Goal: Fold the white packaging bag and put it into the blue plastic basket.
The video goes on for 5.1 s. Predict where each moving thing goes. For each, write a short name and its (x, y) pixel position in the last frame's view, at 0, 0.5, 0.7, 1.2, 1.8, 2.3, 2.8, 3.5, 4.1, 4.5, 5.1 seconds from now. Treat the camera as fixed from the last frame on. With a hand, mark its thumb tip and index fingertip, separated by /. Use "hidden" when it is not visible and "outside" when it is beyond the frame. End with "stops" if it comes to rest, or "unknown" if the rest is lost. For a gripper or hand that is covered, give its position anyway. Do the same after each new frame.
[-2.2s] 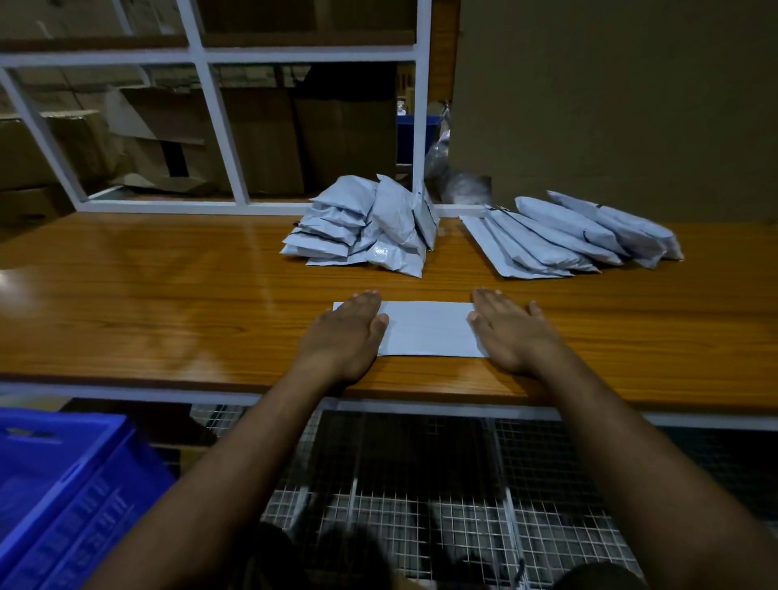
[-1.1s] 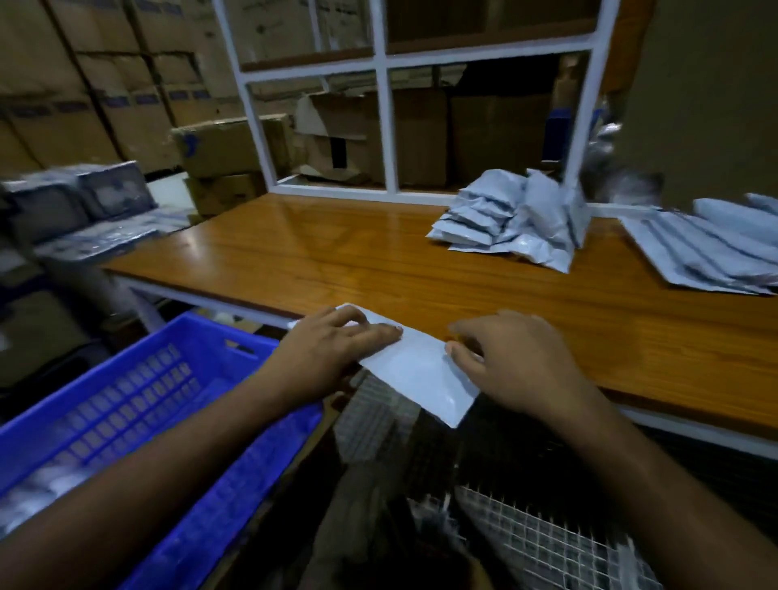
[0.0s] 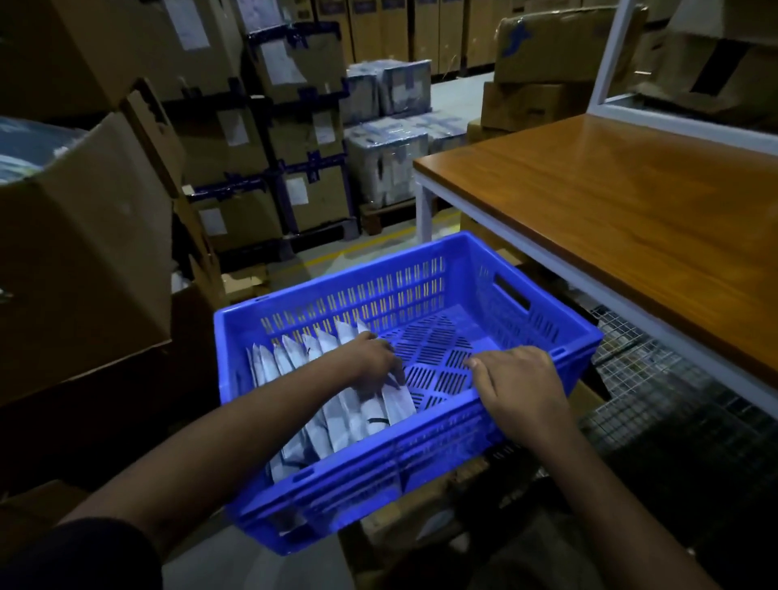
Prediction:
left hand: (380, 388)/(402, 381) (379, 369)/(385, 361) (395, 372)/(408, 357) (415, 364)/(411, 331) outside outside outside outside outside outside outside
right hand: (477, 359)/(481, 376) (478, 358)/(482, 374) (478, 360)/(481, 376) (479, 363)/(476, 346) outside outside outside outside outside outside outside

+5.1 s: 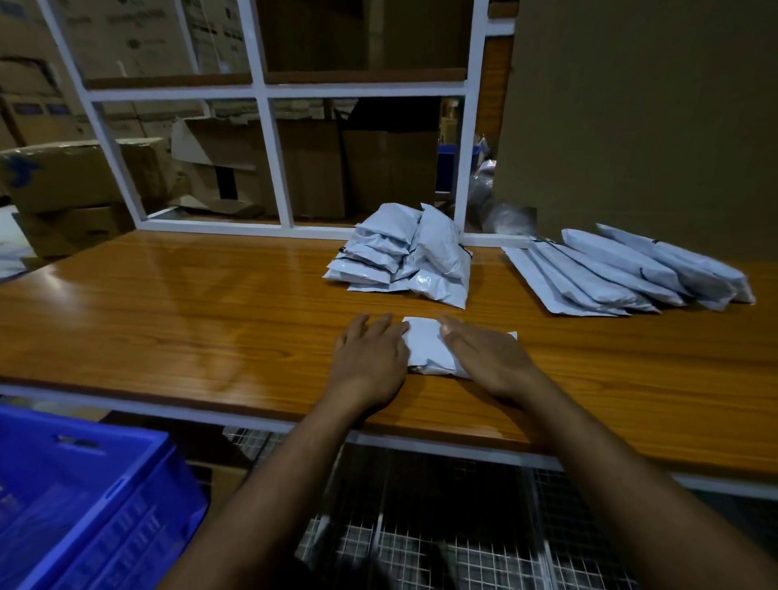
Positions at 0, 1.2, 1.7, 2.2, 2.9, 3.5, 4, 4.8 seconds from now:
white packaging bag with folded flap: (444, 347) (443, 354) (442, 353) (450, 354) (457, 356) stops
left hand: (403, 334)/(407, 316) (426, 347)/(430, 319) (417, 328)/(423, 315) (431, 337)/(431, 317) (450, 340)/(448, 318) (451, 340)/(450, 318) (449, 339)/(449, 317) (421, 348)/(423, 321)
right hand: (445, 328)/(440, 315) (440, 355)/(441, 321) (429, 365)/(434, 323) (472, 351)/(472, 323) (479, 354)/(477, 325) (486, 349)/(480, 328) (470, 339)/(462, 325) (486, 361)/(489, 325)

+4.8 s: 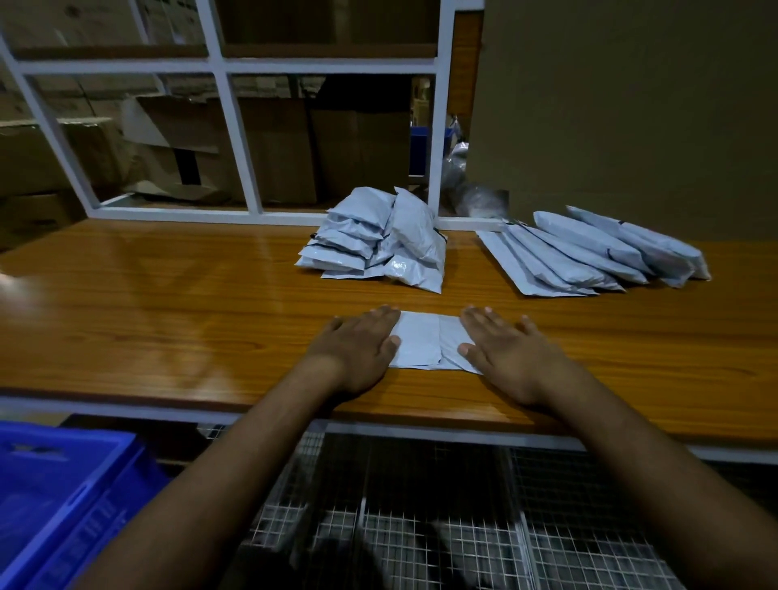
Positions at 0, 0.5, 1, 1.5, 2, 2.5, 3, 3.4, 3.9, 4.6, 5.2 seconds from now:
white packaging bag with folded flap: (432, 341) (420, 373) (435, 348) (438, 343) (429, 348) (419, 352) (426, 353) (432, 353) stops
left hand: (397, 334)/(398, 306) (366, 433)/(376, 356) (375, 337)/(369, 343) (387, 340)/(397, 313) (371, 325)/(366, 312) (389, 344)/(385, 317) (403, 325)/(399, 303) (406, 344)/(399, 318) (409, 346)/(395, 313) (411, 337)/(411, 322) (418, 355)/(392, 318)
right hand: (461, 345)/(464, 309) (458, 361)/(444, 329) (488, 364)/(487, 325) (458, 306)/(459, 291) (398, 339)/(403, 313) (428, 341)/(422, 317) (431, 346)/(429, 316) (451, 336)/(450, 316) (453, 341)/(453, 307) (431, 331)/(415, 321) (463, 336)/(461, 311)

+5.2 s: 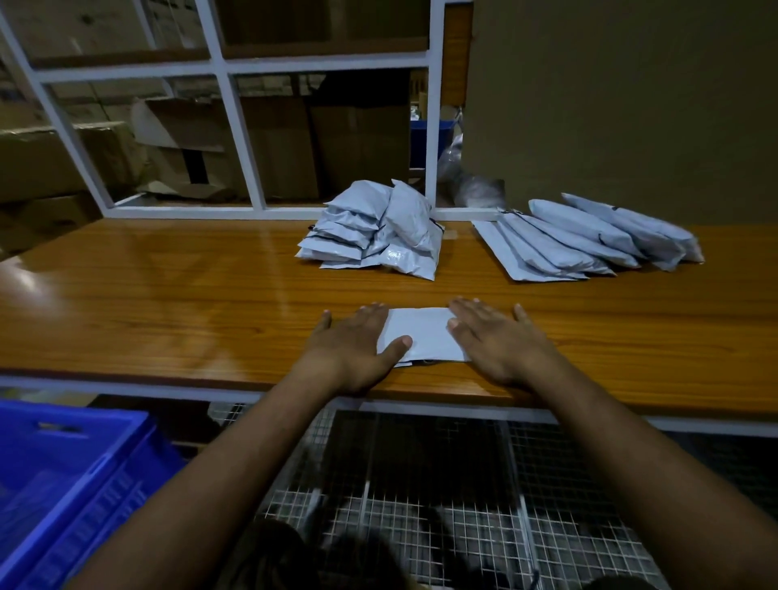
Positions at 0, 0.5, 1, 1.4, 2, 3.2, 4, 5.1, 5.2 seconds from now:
white packaging bag with folded flap: (423, 335) (399, 378) (419, 340) (412, 346) (415, 343) outside outside outside outside
left hand: (408, 336)/(386, 303) (357, 401)/(367, 340) (372, 325)/(347, 299) (387, 307)/(388, 282) (393, 335)/(388, 308) (21, 474)/(80, 419) outside outside outside
right hand: (451, 318)/(452, 296) (447, 378)/(434, 325) (470, 330)/(510, 352) (439, 307)/(434, 292) (446, 329)/(453, 303) (170, 397)/(170, 375) outside/(17, 551) outside/(31, 557) outside/(28, 559)

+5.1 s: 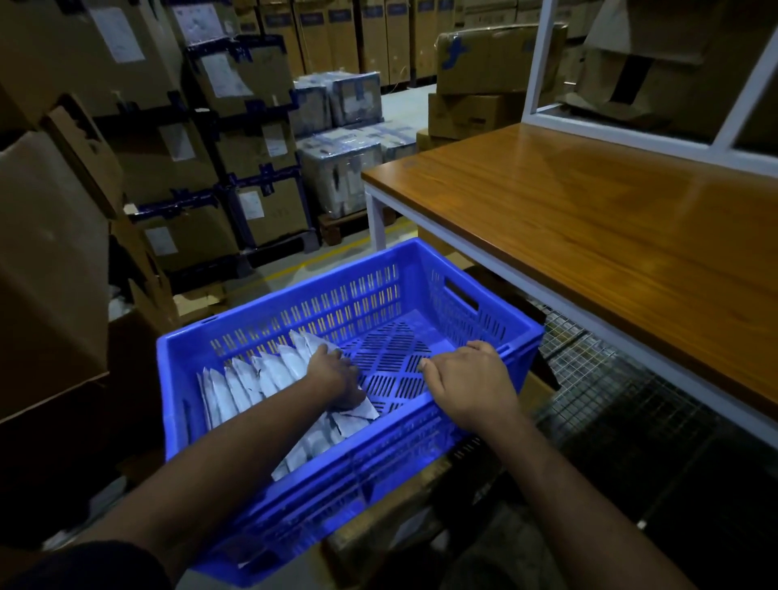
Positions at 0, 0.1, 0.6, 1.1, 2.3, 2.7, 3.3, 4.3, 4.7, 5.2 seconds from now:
white packaging bag with folded flap: (338, 380) (337, 380) (340, 380) (356, 368) hidden hidden hidden hidden hidden hidden
left hand: (362, 387)/(350, 366) (365, 387)/(348, 364) (370, 378)/(359, 356) (560, 292)/(545, 257) outside outside outside outside outside outside
right hand: (426, 355)/(440, 380) (426, 356)/(440, 381) (424, 357)/(431, 373) (641, 318)/(658, 257) outside outside outside outside outside outside

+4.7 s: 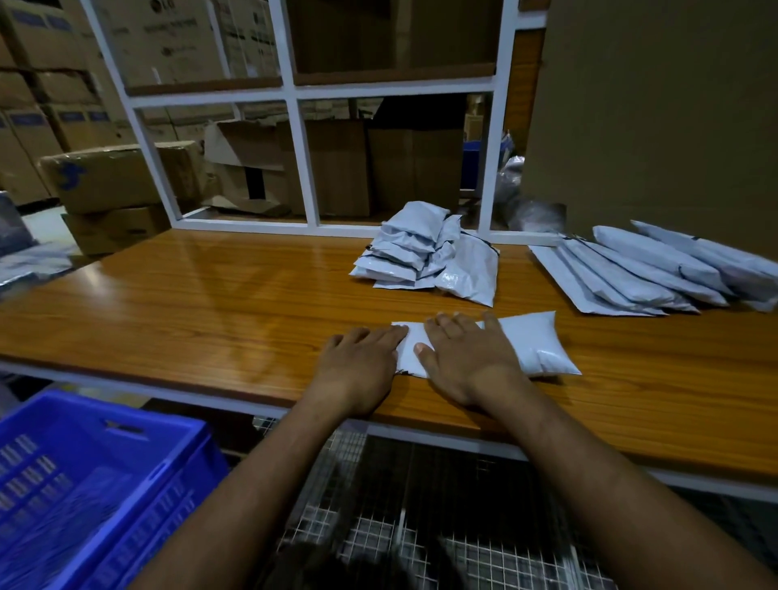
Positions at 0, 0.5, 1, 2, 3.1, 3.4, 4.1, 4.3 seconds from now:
left hand: (394, 348)/(405, 317) (398, 339)/(408, 314) (434, 323)/(434, 308) (452, 323)/(445, 298) (465, 341)/(458, 314) (468, 342)/(465, 315) (490, 336)/(483, 314) (493, 344)/(489, 321)
right hand: (419, 341)/(428, 313) (447, 343)/(450, 313) (448, 344)/(451, 314) (466, 352)/(470, 322) (484, 340)/(488, 316) (506, 338)/(507, 316) (508, 345)/(509, 317) (521, 341)/(521, 316)

